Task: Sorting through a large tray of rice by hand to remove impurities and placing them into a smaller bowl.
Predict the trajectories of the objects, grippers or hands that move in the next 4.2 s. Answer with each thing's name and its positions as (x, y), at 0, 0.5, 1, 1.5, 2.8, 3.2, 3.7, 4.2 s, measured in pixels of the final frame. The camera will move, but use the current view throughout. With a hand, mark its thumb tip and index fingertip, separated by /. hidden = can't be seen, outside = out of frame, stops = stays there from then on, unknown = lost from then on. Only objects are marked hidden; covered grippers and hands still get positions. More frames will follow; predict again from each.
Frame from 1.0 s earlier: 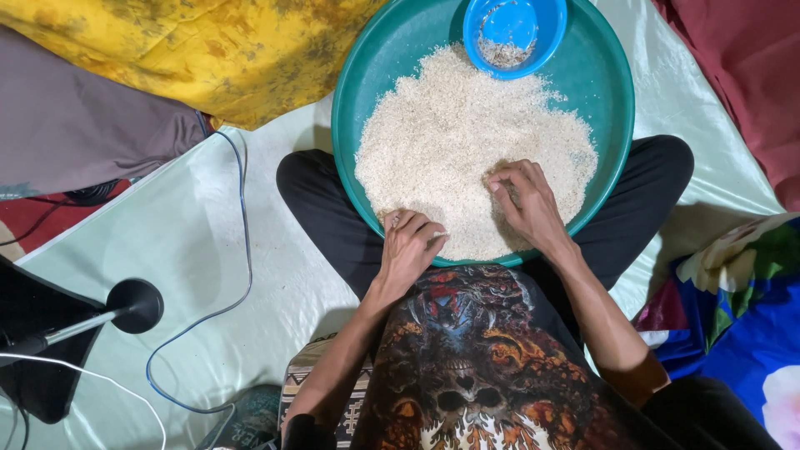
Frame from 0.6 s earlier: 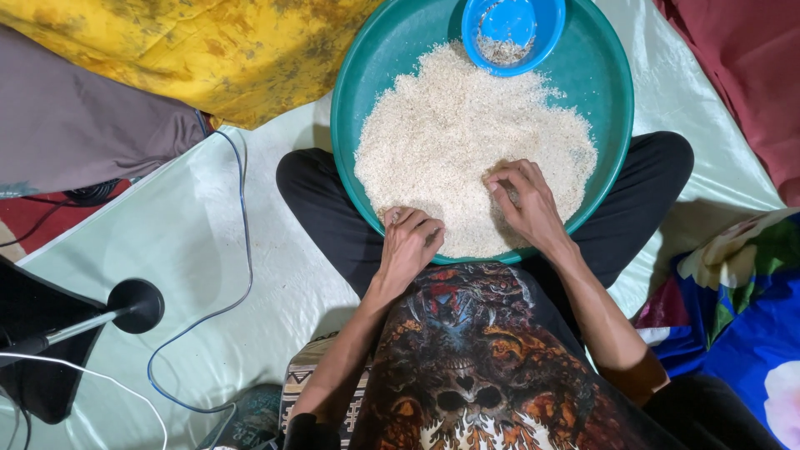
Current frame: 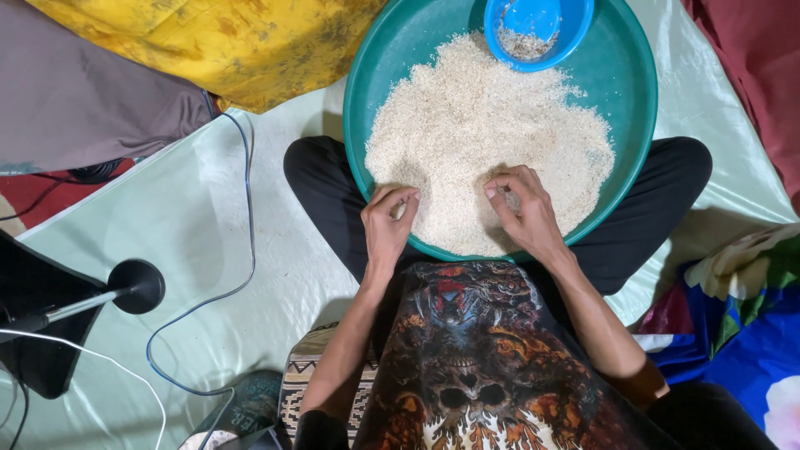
left hand: (418, 196)/(421, 193) (426, 181)/(426, 181) (407, 162)/(413, 167) (512, 64)/(510, 61) (476, 98)/(485, 89) (468, 99)/(482, 79) (456, 132)/(480, 123) (431, 122)/(451, 109)
right hand: (488, 191)/(488, 189) (487, 187)/(486, 184) (500, 171)/(496, 169) (544, 64)/(545, 66) (506, 110)/(490, 84) (519, 115)/(503, 100) (507, 113)/(487, 101) (527, 134)/(503, 125)

